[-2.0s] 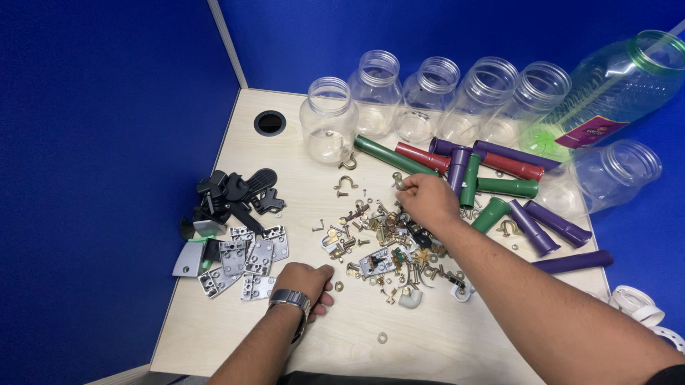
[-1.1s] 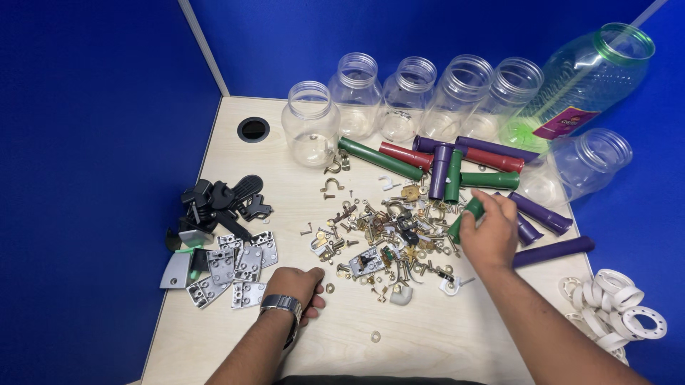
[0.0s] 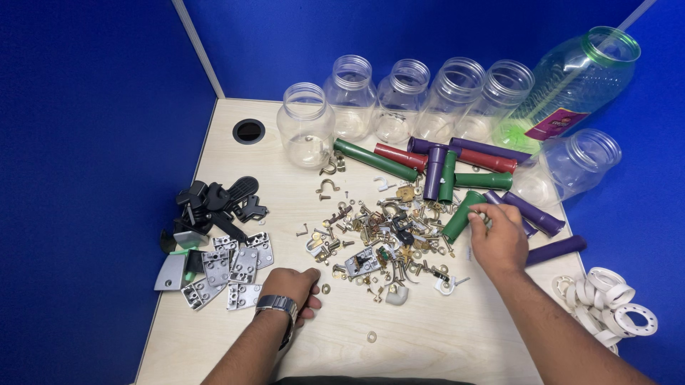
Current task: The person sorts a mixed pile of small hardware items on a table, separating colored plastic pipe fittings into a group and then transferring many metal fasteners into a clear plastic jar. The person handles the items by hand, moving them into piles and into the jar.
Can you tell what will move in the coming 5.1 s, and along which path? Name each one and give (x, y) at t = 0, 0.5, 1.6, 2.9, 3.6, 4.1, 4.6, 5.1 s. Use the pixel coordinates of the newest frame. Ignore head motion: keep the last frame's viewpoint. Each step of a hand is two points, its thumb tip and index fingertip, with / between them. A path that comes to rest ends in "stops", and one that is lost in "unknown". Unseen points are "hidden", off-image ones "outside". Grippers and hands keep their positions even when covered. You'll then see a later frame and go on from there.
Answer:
metal U-shaped pipe clamp: (478, 215) (393, 212) (331, 178) stops
pile of small metal fasteners: (383, 235) (383, 235) (381, 233) (369, 241) (367, 235) (364, 230) (385, 237) (385, 237)
right hand: (473, 219)/(474, 214) (392, 205)/(390, 200) (335, 250)/(326, 215) (373, 230)/(381, 209) (350, 211)/(347, 188) (373, 232)/(372, 202) (450, 274)/(457, 250) (440, 269)/(443, 254)

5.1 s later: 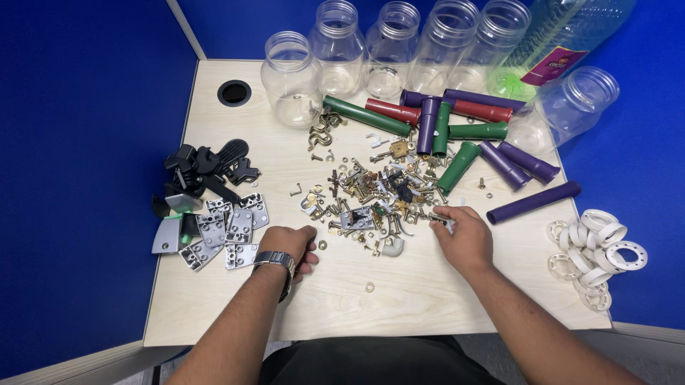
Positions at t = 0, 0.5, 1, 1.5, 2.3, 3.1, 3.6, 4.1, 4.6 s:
silver hinge plate: (358, 219) (358, 219) (353, 219) (363, 219) (377, 218) (404, 189) (399, 193) (356, 208) (226, 209)
left hand: (313, 231)/(314, 248) (313, 230)/(314, 247) (313, 229)/(314, 247) (313, 231)/(314, 247) (312, 232)/(314, 248) (314, 232)/(315, 248) (312, 232)/(314, 249) (368, 225)/(346, 193) (227, 196)/(227, 201)
right hand: (432, 226)/(435, 211) (438, 218)/(442, 203) (363, 236)/(358, 199) (372, 209)/(362, 201) (384, 226)/(373, 204) (402, 202)/(402, 168) (418, 181)/(396, 174) (388, 176)/(353, 187) (390, 210)/(368, 207)

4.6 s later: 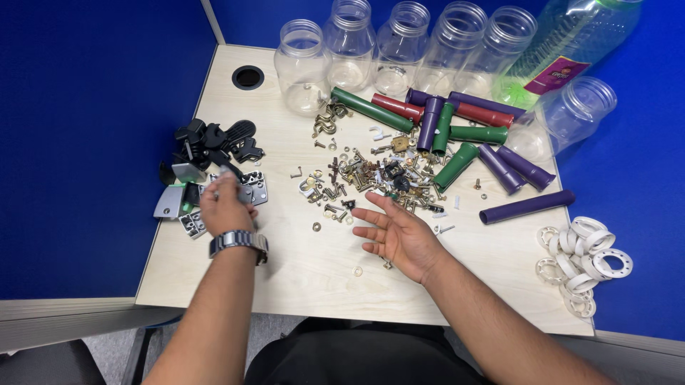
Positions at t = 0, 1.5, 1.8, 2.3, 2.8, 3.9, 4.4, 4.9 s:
silver hinge plate: (227, 184) (227, 177) (209, 177) (203, 172) (205, 172) stops
left hand: (229, 171)/(228, 177) (251, 189)/(222, 190) (237, 184)/(223, 188) (236, 188)/(230, 193) (239, 178)/(232, 181) (351, 243)/(328, 257) (371, 246)/(369, 232) (375, 308)/(362, 304)
right hand: (386, 198)/(365, 195) (413, 216)/(402, 207) (413, 218)/(403, 207) (414, 223)/(404, 212) (412, 223)/(405, 212) (402, 218)/(410, 213) (373, 254)/(369, 245) (376, 294)/(373, 298)

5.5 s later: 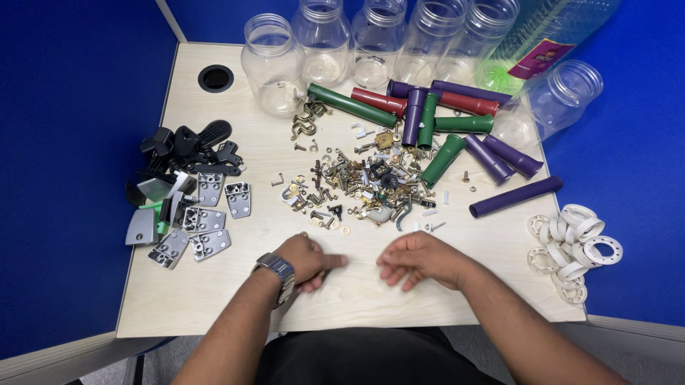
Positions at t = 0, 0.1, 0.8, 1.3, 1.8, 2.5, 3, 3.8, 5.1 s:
short green plastic tube: (443, 160) (443, 160) (443, 160) (443, 160) (447, 156) (451, 150) (343, 153) (320, 157) (188, 71)
short green slotted plastic tube: (427, 120) (427, 120) (427, 120) (427, 120) (427, 120) (427, 120) (427, 120) (436, 129) (201, 77)
pile of small metal fasteners: (366, 183) (366, 183) (366, 183) (370, 180) (364, 153) stops
left hand: (345, 263)/(322, 274) (336, 268)/(313, 281) (334, 233)/(304, 201) (368, 230)/(328, 171) (341, 209)/(300, 170) (343, 217)/(307, 175) (354, 157)/(341, 150) (336, 165)/(325, 161) (212, 109)/(177, 67)
right hand: (388, 254)/(380, 263) (401, 272)/(404, 287) (416, 239)/(421, 237) (384, 224)/(422, 183) (414, 186)/(427, 176) (457, 178)/(458, 172) (375, 189)/(372, 178) (427, 147)/(444, 136) (353, 194)/(349, 179)

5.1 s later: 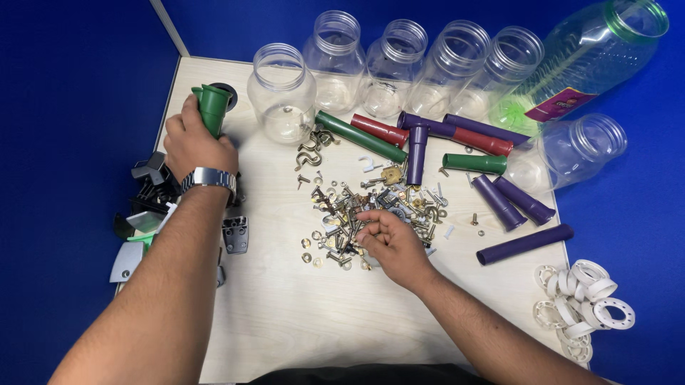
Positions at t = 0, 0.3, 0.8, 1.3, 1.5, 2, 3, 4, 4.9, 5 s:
short green plastic tube: (200, 105) (186, 91) (174, 105) (181, 118) stops
short green slotted plastic tube: (213, 110) (207, 92) (215, 105) (220, 117) stops
short purple plastic tube: (416, 155) (416, 155) (416, 155) (424, 153) (412, 147) (339, 169) (356, 192) (205, 105) (192, 122) (192, 122)
long green plastic pipe: (361, 137) (361, 137) (361, 137) (361, 137) (361, 137) (362, 133) (333, 164) (176, 87) (160, 110) (160, 110)
left hand: (221, 140)/(189, 96) (198, 124)/(185, 80) (212, 127)/(168, 88) (376, 189)/(377, 169) (394, 191)/(370, 172) (354, 178)/(344, 176) (361, 196)/(356, 189) (215, 129)/(187, 108) (277, 194)/(256, 160) (314, 237)/(300, 204)
right hand: (362, 236)/(358, 219) (366, 233)/(363, 216) (400, 215)/(403, 196) (405, 188)/(413, 170) (403, 190)/(402, 176) (377, 185)/(382, 153) (358, 235)/(358, 228) (359, 242)/(352, 237) (442, 220)/(447, 206) (465, 232)/(478, 211)

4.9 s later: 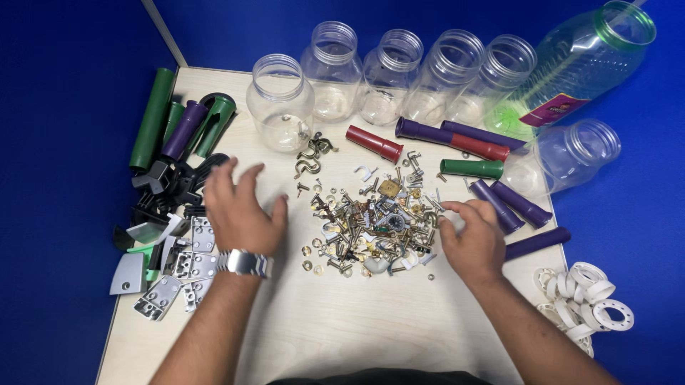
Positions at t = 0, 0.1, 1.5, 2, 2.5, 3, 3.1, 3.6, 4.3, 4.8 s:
long purple plastic pipe: (530, 245) (530, 245) (418, 257) (379, 246) (242, 182) (191, 134) (194, 130) (207, 127) (211, 132) (211, 132)
short purple plastic tube: (497, 206) (497, 206) (497, 206) (497, 206) (497, 206) (497, 206) (497, 206) (497, 206) (458, 194) (469, 191)
left hand: (279, 201)/(258, 168) (316, 242)/(301, 210) (414, 286)/(407, 269) (383, 290)/(370, 268) (260, 215)/(250, 210) (175, 150)/(165, 151) (177, 151)/(163, 152) (185, 138)/(156, 137) (299, 233)/(289, 223) (323, 239)/(314, 229)
right hand: (440, 223)/(444, 209) (462, 235)/(474, 214) (416, 346)/(424, 294) (410, 356)/(397, 328) (378, 341)/(372, 335) (375, 333)/(369, 320) (375, 332)/(369, 318) (373, 331)/(368, 315) (405, 210)/(408, 181) (438, 196)/(430, 173)

